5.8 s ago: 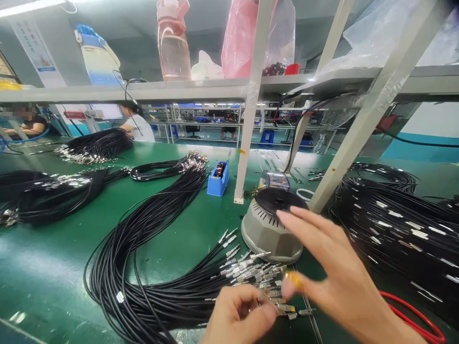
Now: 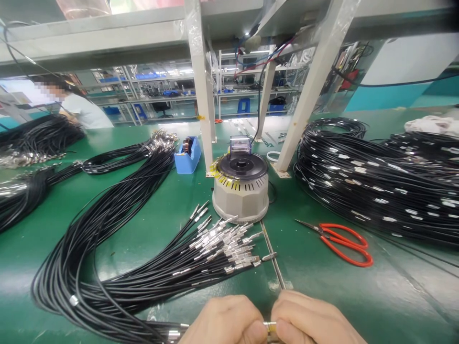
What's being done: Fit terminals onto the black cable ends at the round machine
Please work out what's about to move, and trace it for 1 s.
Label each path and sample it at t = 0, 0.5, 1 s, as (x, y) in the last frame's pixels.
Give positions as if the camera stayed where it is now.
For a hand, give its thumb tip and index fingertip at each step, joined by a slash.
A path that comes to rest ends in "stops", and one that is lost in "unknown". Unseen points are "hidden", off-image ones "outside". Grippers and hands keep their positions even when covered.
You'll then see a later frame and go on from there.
black cable with metal terminal: (264, 328) (267, 331) (251, 313)
small yellow tape piece: (272, 329) (274, 341) (270, 311)
left hand: (266, 327)/outside (275, 333)/(257, 336) (191, 314)/(200, 305)

